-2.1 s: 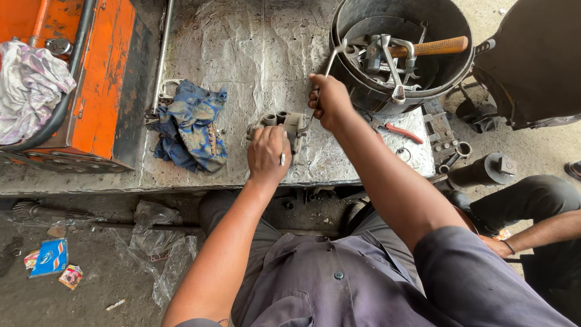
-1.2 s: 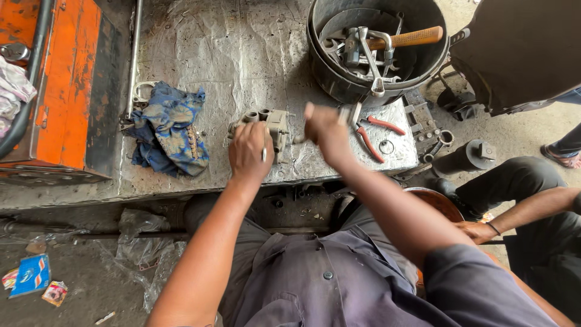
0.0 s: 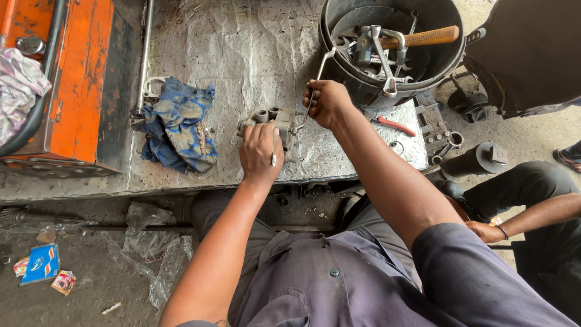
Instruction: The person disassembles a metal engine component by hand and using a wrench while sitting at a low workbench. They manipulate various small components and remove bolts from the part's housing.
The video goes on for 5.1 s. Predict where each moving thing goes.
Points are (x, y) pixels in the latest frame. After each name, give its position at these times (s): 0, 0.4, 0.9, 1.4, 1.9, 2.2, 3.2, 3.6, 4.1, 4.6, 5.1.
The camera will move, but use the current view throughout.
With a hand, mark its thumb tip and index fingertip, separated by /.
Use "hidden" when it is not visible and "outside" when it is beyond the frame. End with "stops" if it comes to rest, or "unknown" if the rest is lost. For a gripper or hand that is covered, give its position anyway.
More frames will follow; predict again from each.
long offset ring wrench: (314, 89) (311, 81) (293, 175) (293, 179) (328, 128) (319, 83) (307, 122) (291, 173) (303, 133) (299, 127) (312, 107)
grey metal engine component: (269, 128) (272, 126) (277, 136) (278, 132) (273, 129) (272, 129) (274, 132) (277, 132) (277, 131) (268, 136) (263, 134)
thin white cigarette: (273, 160) (274, 158) (277, 114) (280, 111) (272, 156) (268, 157) (281, 128) (275, 120) (269, 114) (253, 126) (265, 133)
left hand: (274, 128)/(271, 123) (273, 130)/(272, 126) (276, 118)/(272, 120) (275, 118)/(273, 124) (275, 126)/(274, 125) (274, 129)/(271, 122) (282, 124)/(276, 129) (272, 118)/(272, 125) (271, 115)/(268, 119) (268, 123)/(261, 134) (268, 128)/(268, 131)
right hand: (312, 81)/(311, 87) (304, 72)/(304, 78) (291, 202)/(292, 196) (289, 188)/(296, 184) (300, 119)/(306, 138) (311, 69)/(315, 89) (289, 128)/(295, 133) (288, 187)/(291, 181) (293, 125)/(295, 133) (287, 124)/(294, 136) (302, 100)/(301, 118)

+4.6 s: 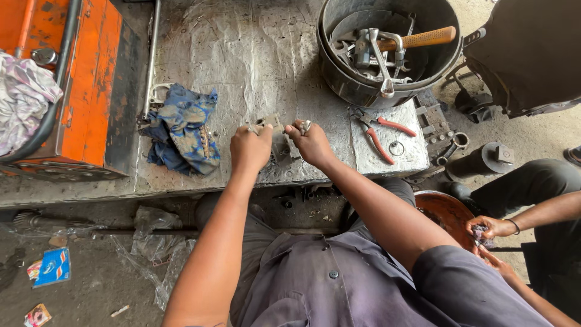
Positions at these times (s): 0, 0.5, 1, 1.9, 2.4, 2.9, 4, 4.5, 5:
long offset ring wrench: (299, 130) (310, 110) (292, 83) (292, 91) (297, 170) (324, 103) (303, 178) (323, 104) (313, 89)
thin white cigarette: (253, 130) (265, 136) (267, 169) (276, 147) (274, 139) (264, 159) (278, 135) (269, 167) (273, 167)
left hand: (268, 127)/(261, 137) (267, 131)/(268, 134) (265, 144)/(263, 132) (272, 140)/(270, 137) (273, 129)/(271, 136) (269, 135)/(270, 126) (279, 129)/(278, 136) (271, 141)/(271, 132) (273, 141)/(272, 132)
right hand: (287, 127)/(294, 139) (300, 103)/(299, 121) (279, 73)/(281, 85) (272, 98)/(284, 101) (295, 187)/(298, 180) (305, 96)/(314, 122) (298, 192)/(298, 186) (304, 95)/(315, 117) (297, 85)/(303, 90)

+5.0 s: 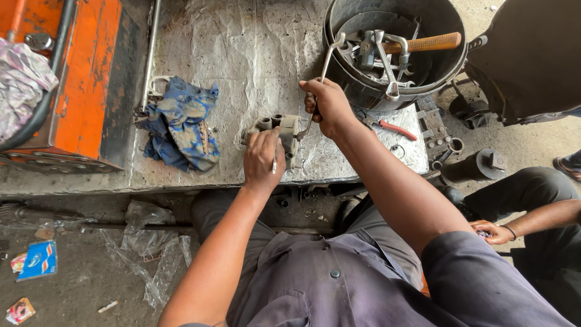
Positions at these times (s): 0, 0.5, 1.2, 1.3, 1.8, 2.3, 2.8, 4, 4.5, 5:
long offset ring wrench: (320, 88) (299, 182) (329, 99) (327, 94) (324, 89) (318, 95) (315, 147) (327, 86) (325, 89) (317, 87)
right hand: (303, 84)/(309, 89) (292, 189)/(297, 187) (313, 85)/(323, 105) (312, 81)/(320, 97) (312, 75)/(315, 87) (311, 80)/(311, 89) (294, 145)/(299, 142) (311, 73)/(321, 97) (311, 77)/(315, 89) (303, 86)/(308, 88)

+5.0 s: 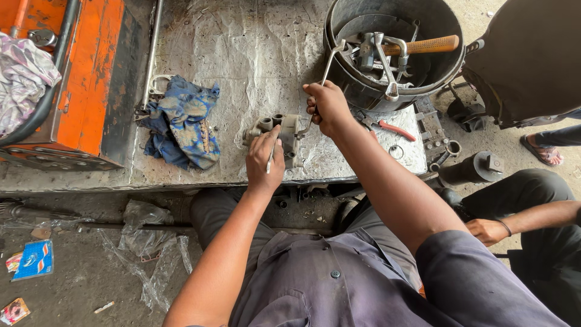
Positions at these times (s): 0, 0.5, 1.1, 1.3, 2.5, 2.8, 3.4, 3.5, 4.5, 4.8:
long offset ring wrench: (320, 89) (319, 102) (297, 180) (300, 177) (334, 94) (327, 91) (302, 180) (298, 184) (344, 103) (332, 92)
right hand: (306, 87)/(311, 89) (297, 116)/(311, 116) (298, 200)/(291, 192) (304, 201)/(291, 193) (331, 65)/(334, 86) (322, 69)/(325, 80) (289, 182)/(298, 180) (291, 211)/(294, 203) (338, 72)/(339, 95) (335, 64)/(334, 81)

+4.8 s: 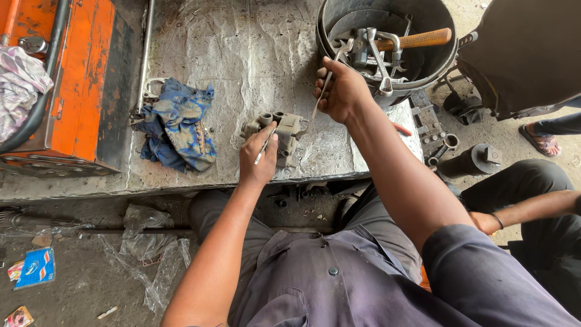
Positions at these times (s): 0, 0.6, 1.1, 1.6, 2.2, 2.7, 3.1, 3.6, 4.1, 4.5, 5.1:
long offset ring wrench: (325, 86) (297, 97) (306, 111) (297, 175) (295, 175) (305, 165) (323, 172) (316, 172) (311, 181) (320, 167) (319, 166)
thin white cigarette: (259, 157) (256, 151) (258, 155) (255, 152) (258, 157) (258, 160) (264, 165) stops
right hand: (327, 58)/(326, 75) (280, 86)/(290, 102) (284, 107)/(297, 124) (295, 206)/(289, 196) (291, 164)/(291, 160) (298, 153)/(306, 150) (311, 146)/(312, 132) (303, 146)/(297, 134) (305, 154)/(305, 126) (317, 152)/(319, 121) (301, 141)/(299, 131)

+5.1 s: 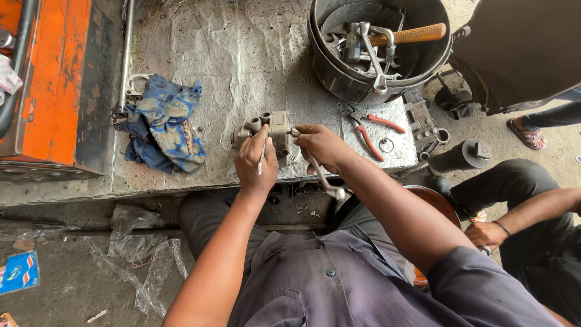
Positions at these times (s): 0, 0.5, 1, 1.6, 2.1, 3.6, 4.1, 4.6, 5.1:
long offset ring wrench: (315, 165) (301, 166) (314, 174) (310, 168) (308, 166) (315, 170) (313, 176) (301, 163) (308, 170)
right hand: (296, 140)/(294, 129) (297, 148)/(298, 121) (297, 143)/(293, 128) (296, 143)/(292, 134) (304, 144)/(306, 115) (314, 144)/(314, 119) (295, 145)/(290, 137) (294, 144)/(295, 123) (305, 149)/(302, 121)

